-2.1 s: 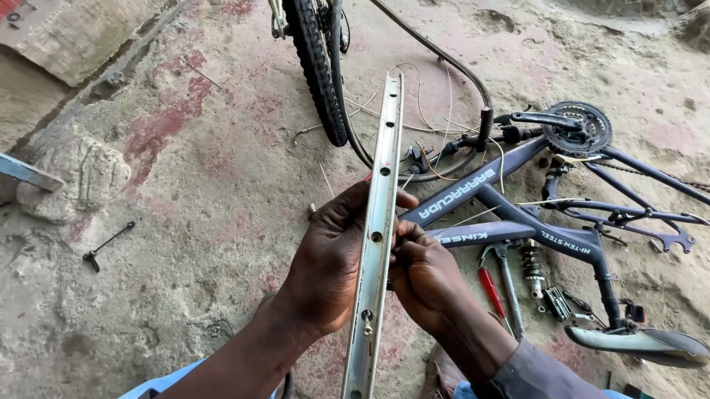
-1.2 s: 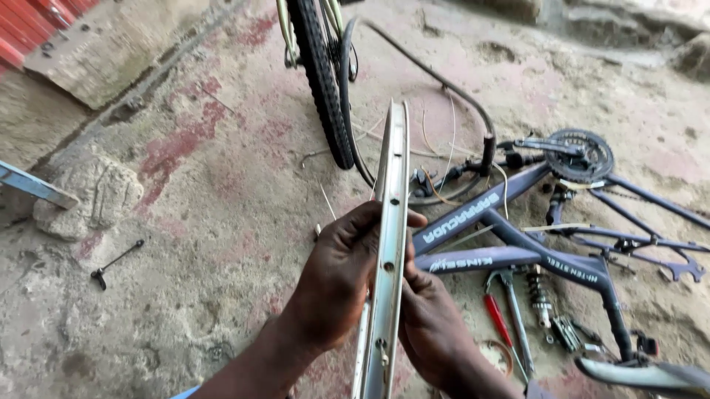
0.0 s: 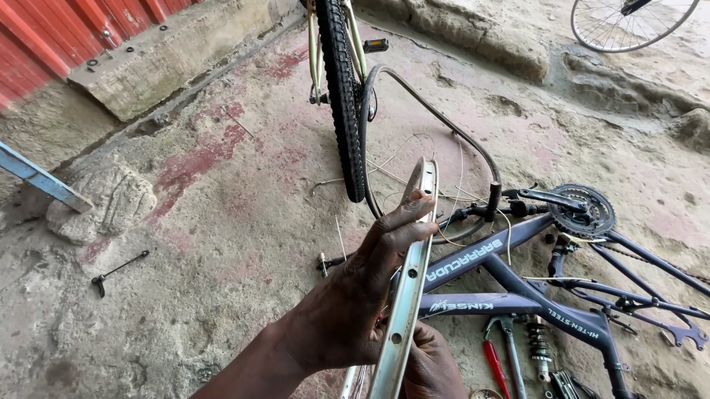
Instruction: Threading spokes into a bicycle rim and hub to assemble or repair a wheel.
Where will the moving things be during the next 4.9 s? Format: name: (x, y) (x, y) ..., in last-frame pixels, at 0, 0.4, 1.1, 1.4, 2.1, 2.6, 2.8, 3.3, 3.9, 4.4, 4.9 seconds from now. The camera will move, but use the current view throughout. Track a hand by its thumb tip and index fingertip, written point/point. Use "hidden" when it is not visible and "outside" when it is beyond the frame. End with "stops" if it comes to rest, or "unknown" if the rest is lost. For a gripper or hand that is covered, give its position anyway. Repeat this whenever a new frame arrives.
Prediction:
silver bicycle rim with hub and spokes: (413, 268) (426, 265) (447, 267) (435, 265) (445, 266) (450, 268) (457, 271) (471, 267) (470, 275) (472, 271) (473, 269)
small metal spoke nipple: hidden hidden (482, 251) (475, 268) (466, 265) (480, 268) (470, 282) (465, 306) (467, 311) (470, 310) (472, 310)
left hand: (427, 329)/(437, 231) (413, 310)/(428, 318) (418, 298)/(453, 329) (416, 291)/(443, 322) (426, 304)/(446, 335) (431, 306)/(443, 338) (436, 305)/(451, 344) (458, 321)/(480, 324) (458, 323)/(482, 324) (457, 323)/(482, 334) (448, 316)/(474, 308)
right hand: (399, 327)/(385, 325) (407, 323)/(395, 325) (496, 271)/(493, 256) (491, 262)/(478, 247) (483, 271)/(465, 260) (492, 276)/(486, 259) (490, 293)/(476, 282) (473, 316)/(476, 309) (478, 327)/(482, 315) (487, 324)/(481, 319) (492, 323)/(484, 320)

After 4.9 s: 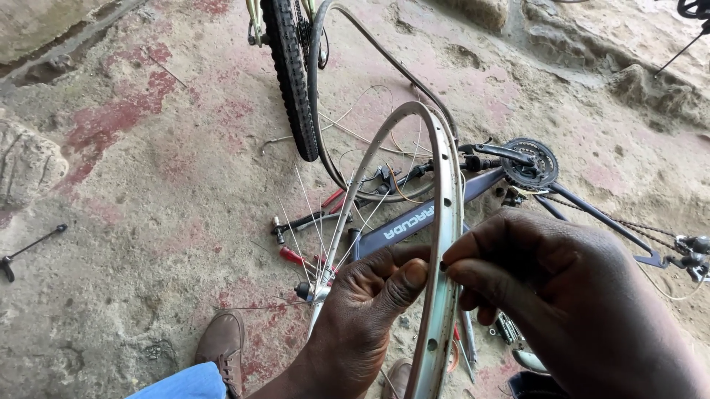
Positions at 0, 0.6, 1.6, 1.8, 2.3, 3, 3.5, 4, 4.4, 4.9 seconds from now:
silver bicycle rim with hub and spokes: (448, 224) (461, 232) (467, 232) (467, 231) (474, 235) (462, 226) (464, 223) (471, 227) stops
small metal spoke nipple: (444, 266) (452, 289) (462, 297) (462, 297) hidden hidden hidden hidden hidden hidden
left hand: (423, 275)/(447, 264) (431, 288)/(446, 297) (438, 296)/(445, 310) (437, 297)/(445, 303) (444, 306)/(450, 312) (437, 298)/(450, 300) (437, 300)/(445, 311) stops
right hand: (464, 278)/(455, 276) (465, 308)/(464, 303) (479, 310)/(477, 304) (491, 309)/(476, 300) (475, 322)/(478, 317) (467, 310)/(469, 297) (472, 301)/(472, 288) (482, 300)/(482, 293) stops

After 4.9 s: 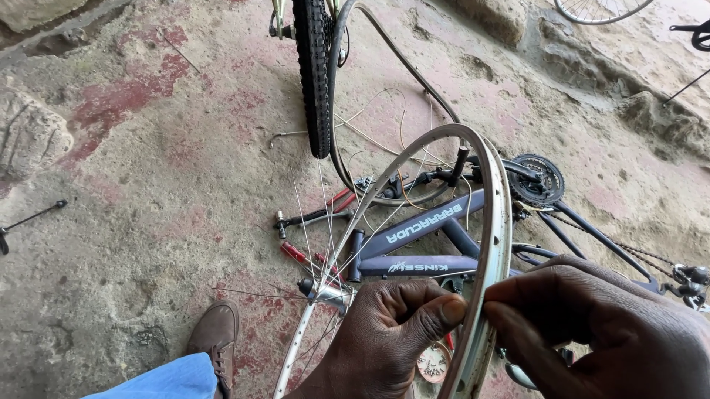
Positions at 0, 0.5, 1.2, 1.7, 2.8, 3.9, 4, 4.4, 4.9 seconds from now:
silver bicycle rim with hub and spokes: (497, 242) (496, 241) (485, 235) (479, 235) (405, 225) (458, 215) stops
left hand: (459, 313)/(465, 321) (458, 314)/(466, 321) (455, 298)/(470, 284) (451, 299)/(462, 289) (433, 255)/(439, 257) (428, 232)/(442, 253) (433, 230)/(452, 230) (437, 231)/(450, 214) (445, 226)/(459, 213)
right hand: (497, 321)/(497, 315) (499, 335)/(500, 311) (491, 321)/(493, 307) (489, 313)/(491, 267) (457, 259)/(421, 246) (452, 214)/(416, 202) (451, 216)/(412, 205) (498, 188)/(424, 197) (456, 209)/(438, 199)

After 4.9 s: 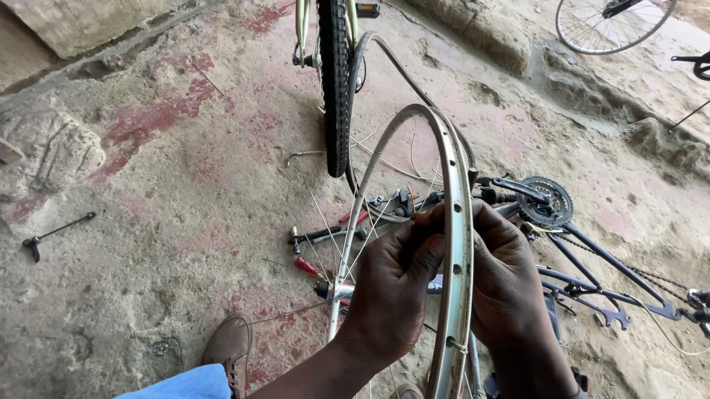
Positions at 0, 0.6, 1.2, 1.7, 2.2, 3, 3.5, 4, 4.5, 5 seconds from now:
silver bicycle rim with hub and spokes: (458, 235) (499, 246) (494, 238) (501, 236) (496, 238) (525, 231) (546, 235) stops
left hand: (448, 243)/(461, 232) (473, 242)/(491, 223) (476, 254)/(478, 237) (469, 253)/(467, 239) (469, 252)/(487, 253) (501, 272)/(510, 286) (503, 276)/(503, 295) (511, 277)/(504, 296) (510, 277)/(504, 294) (510, 275)/(509, 289)
right hand: (457, 228)/(442, 218) (514, 213)/(465, 212) (485, 247)/(463, 226) (485, 244)/(480, 236) (501, 245)/(467, 223) (535, 250)/(508, 255) (569, 262)/(547, 258) (569, 257)/(538, 274) (570, 255)/(536, 270) (569, 253)/(538, 260)

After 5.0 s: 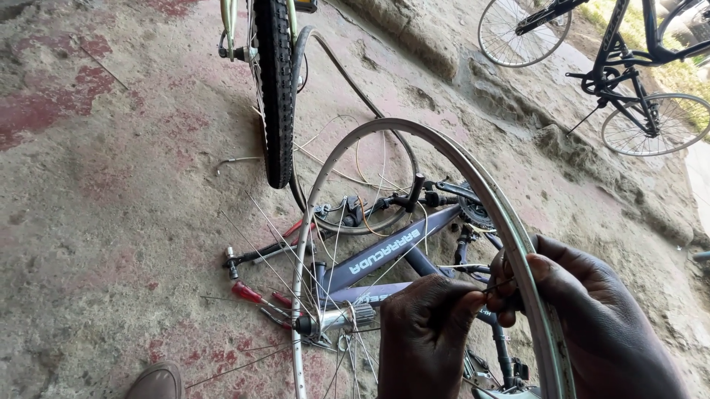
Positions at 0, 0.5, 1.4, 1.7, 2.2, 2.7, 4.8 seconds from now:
silver bicycle rim with hub and spokes: (515, 242) (514, 239) (509, 231) (562, 228) (658, 296) (638, 373) (633, 338)
left hand: (487, 294)/(484, 307) (486, 293)/(481, 309) (476, 285)/(476, 295) (526, 325)/(519, 331) (599, 388)/(596, 386) (576, 369)/(578, 376) (590, 358)/(592, 365)
right hand: (530, 259)/(499, 267) (539, 253)/(489, 263) (519, 278)/(490, 234) (560, 296)/(558, 293) (658, 378)/(646, 359) (629, 365)/(614, 354) outside

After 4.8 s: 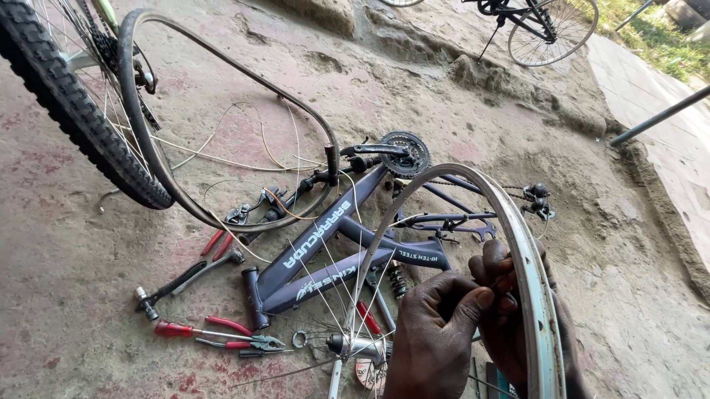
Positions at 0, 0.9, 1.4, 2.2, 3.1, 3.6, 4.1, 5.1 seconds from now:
silver bicycle rim with hub and spokes: (528, 260) (518, 262) (504, 302) (481, 296) (459, 282) (447, 271) (439, 271) (444, 265)
left hand: (491, 297)/(494, 304) (483, 286)/(486, 302) (481, 280)/(487, 304) (483, 296)/(494, 304) (478, 294)/(486, 296) (462, 277)/(467, 276) (482, 255)/(481, 226) (496, 271)/(479, 233)
right hand: (523, 348)/(512, 340) (504, 285)/(515, 259) (507, 272)/(500, 257) (483, 282)/(494, 277) (485, 303)/(443, 285) (431, 300)/(423, 289) (438, 298)/(418, 298) (447, 280)/(431, 280)

